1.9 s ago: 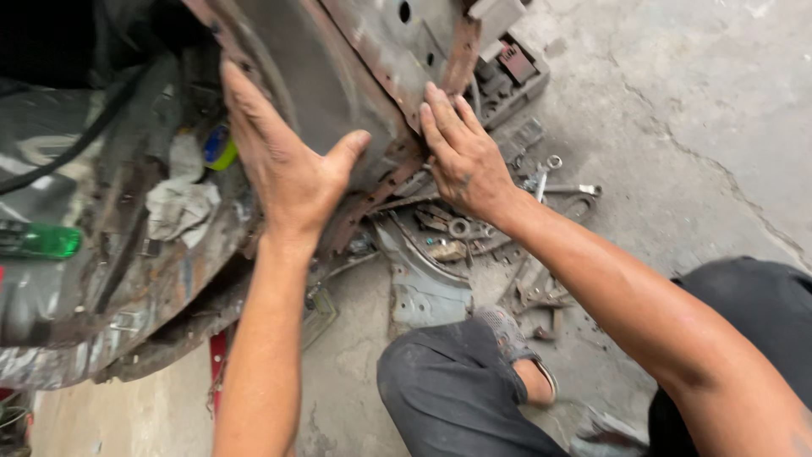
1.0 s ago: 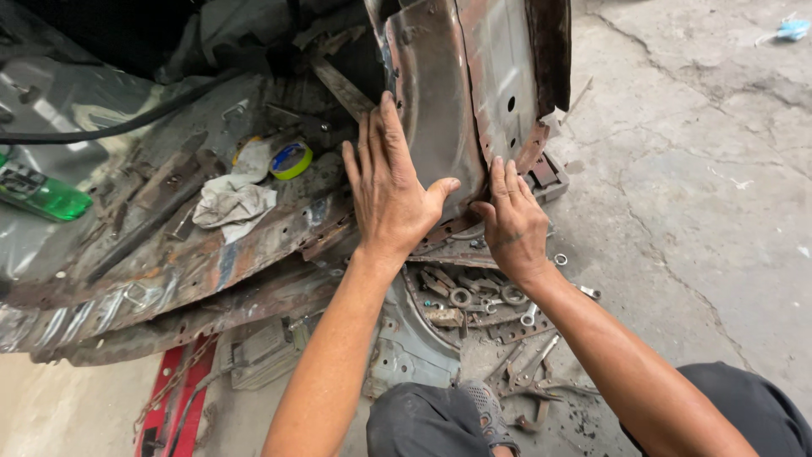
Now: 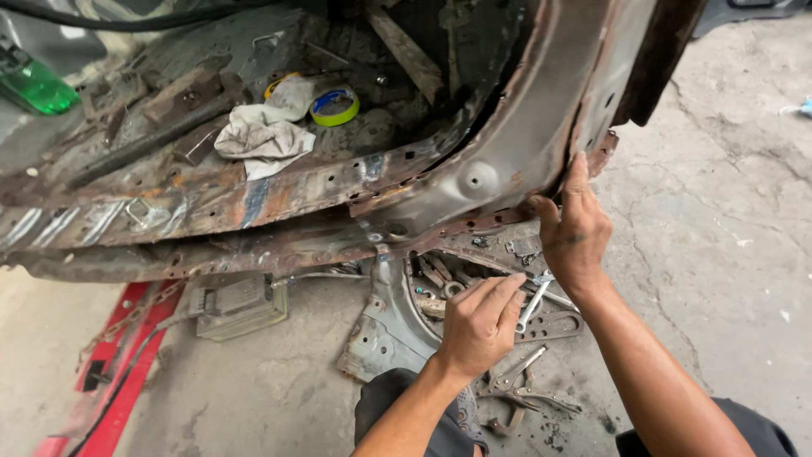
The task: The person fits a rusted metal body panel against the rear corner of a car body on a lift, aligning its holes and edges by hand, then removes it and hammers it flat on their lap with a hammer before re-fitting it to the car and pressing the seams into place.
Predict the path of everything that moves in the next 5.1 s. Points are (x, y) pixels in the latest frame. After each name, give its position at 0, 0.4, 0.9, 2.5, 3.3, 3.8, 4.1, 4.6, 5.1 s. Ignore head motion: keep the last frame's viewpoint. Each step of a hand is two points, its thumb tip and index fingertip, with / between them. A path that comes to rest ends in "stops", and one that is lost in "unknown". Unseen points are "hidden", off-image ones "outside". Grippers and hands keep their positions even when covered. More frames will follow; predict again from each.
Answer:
left hand: (517, 293)/(518, 274) (512, 293)/(512, 281) (533, 306)/(532, 290) unknown
right hand: (534, 197)/(582, 154) (538, 193)/(583, 150) (534, 188)/(581, 153) stops

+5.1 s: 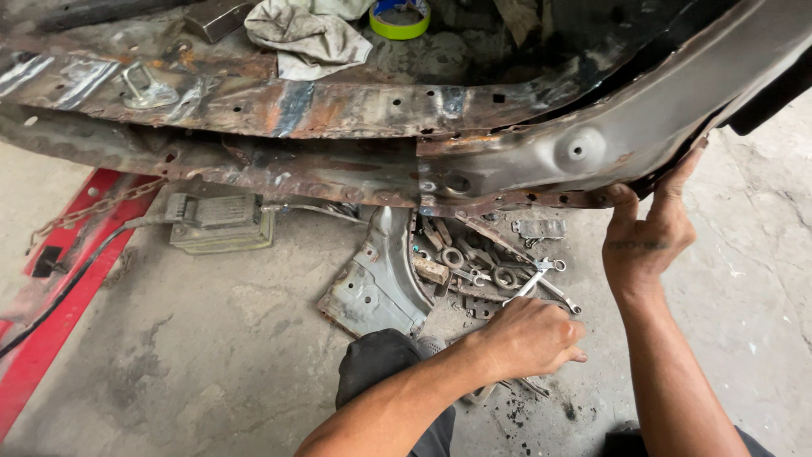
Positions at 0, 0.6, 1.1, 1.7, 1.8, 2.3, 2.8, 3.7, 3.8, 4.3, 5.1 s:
left hand: (584, 364)/(556, 344) (581, 357)/(552, 340) (579, 353)/(551, 336) (577, 352)/(548, 334) (577, 351)/(548, 333) (576, 352)/(546, 336) (573, 350)/(545, 335) stops

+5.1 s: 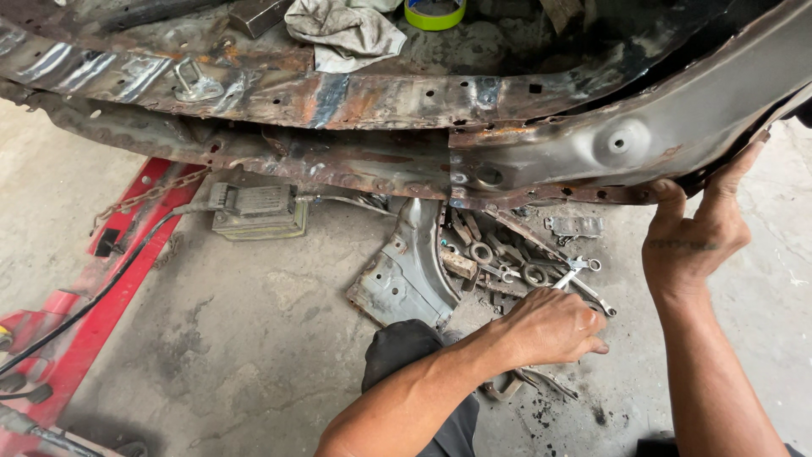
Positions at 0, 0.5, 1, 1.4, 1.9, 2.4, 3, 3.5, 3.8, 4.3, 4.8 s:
curved gray rusty metal body panel: (660, 121) (662, 122) (660, 120) (659, 122) (666, 122) (667, 119) (652, 126) (650, 125) (645, 122) (649, 114) (689, 99)
left hand: (605, 353)/(577, 337) (604, 352)/(577, 336) (602, 355)/(572, 340) (604, 346)/(574, 337) (561, 242)/(542, 189) (549, 225)/(525, 163) (571, 239)/(553, 171) (525, 212)/(504, 170) (539, 239)/(534, 229) (673, 157)/(661, 94) (758, 40)/(706, 27)
right hand: (669, 193)/(756, 157) (670, 191)/(759, 157) (671, 189)/(760, 158) (666, 192)/(757, 158) (670, 188)/(758, 157) (668, 177)/(763, 149) (658, 175)/(756, 153) (653, 175)/(752, 152) (650, 179)/(751, 150) (648, 185)/(739, 153) (651, 185)/(736, 150)

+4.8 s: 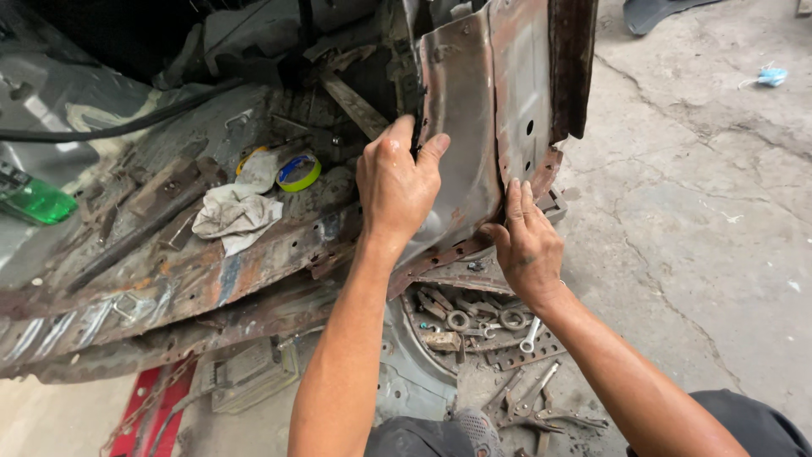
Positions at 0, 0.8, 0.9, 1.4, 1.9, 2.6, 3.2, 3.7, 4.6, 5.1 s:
curved gray rusty metal body panel: (454, 171) (454, 180) (451, 180) (462, 177) (455, 178) (447, 177) (445, 173) (444, 181) stops
left hand: (445, 137)/(420, 139) (449, 131)/(417, 142) (452, 132)/(420, 138) (464, 130)/(420, 76) (473, 114)/(413, 58) (466, 102)/(419, 62) (465, 98)/(418, 41) (465, 106)/(423, 53) (467, 109)/(456, 103) (462, 112)/(445, 92)
right hand: (489, 226)/(518, 182) (489, 231)/(519, 183) (489, 231)/(520, 183) (493, 232)/(524, 184) (489, 233)/(521, 185) (488, 230)/(516, 182) (486, 228)/(517, 173) (473, 237)/(503, 173) (469, 238)/(515, 170) (468, 236)/(517, 173)

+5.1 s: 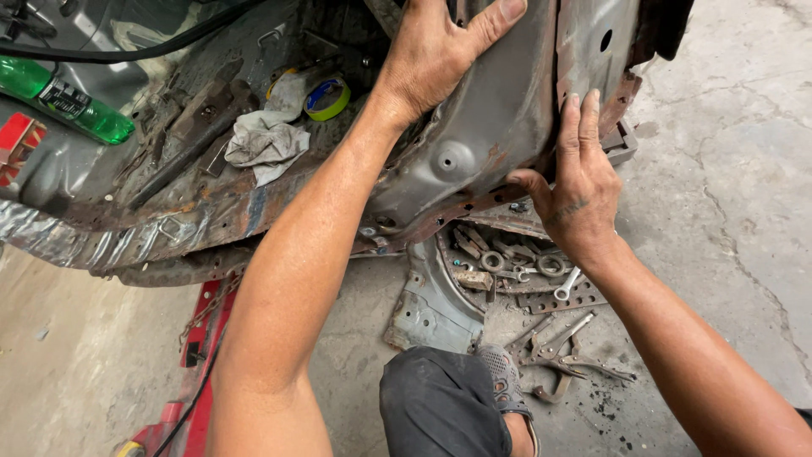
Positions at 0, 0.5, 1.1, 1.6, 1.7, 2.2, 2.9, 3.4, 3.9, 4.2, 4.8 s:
right hand: (507, 175)/(578, 98) (547, 165)/(576, 98) (558, 162)/(574, 99) (547, 162)/(571, 97) (547, 162)/(570, 98) (536, 162)/(572, 97) (531, 167)/(572, 100) (526, 167)/(572, 99) (541, 165)/(571, 101) (565, 171)/(577, 112) (562, 173)/(574, 126)

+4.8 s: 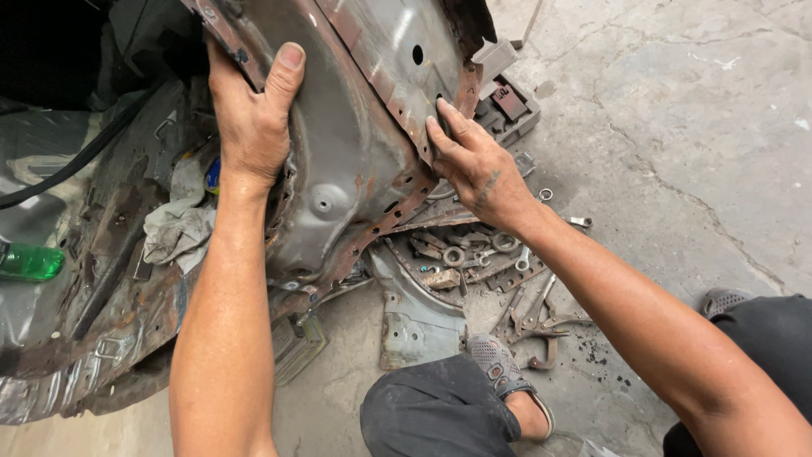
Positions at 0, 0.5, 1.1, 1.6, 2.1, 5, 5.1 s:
curved gray rusty metal body panel: (340, 154) (343, 156) (343, 155) (343, 154) (343, 144) (350, 169) (351, 168)
left hand: (296, 54)/(254, 11) (294, 57)/(246, 9) (291, 62)/(236, 10) (293, 55)/(253, 15) (299, 40)/(283, 33) (303, 71)/(220, 40) (293, 66)/(219, 34)
right hand: (440, 166)/(431, 124) (443, 172)/(442, 135) (445, 204)/(434, 155) (463, 198)/(433, 153) (465, 203)/(437, 161) (431, 235)/(442, 181) (433, 239)/(441, 182)

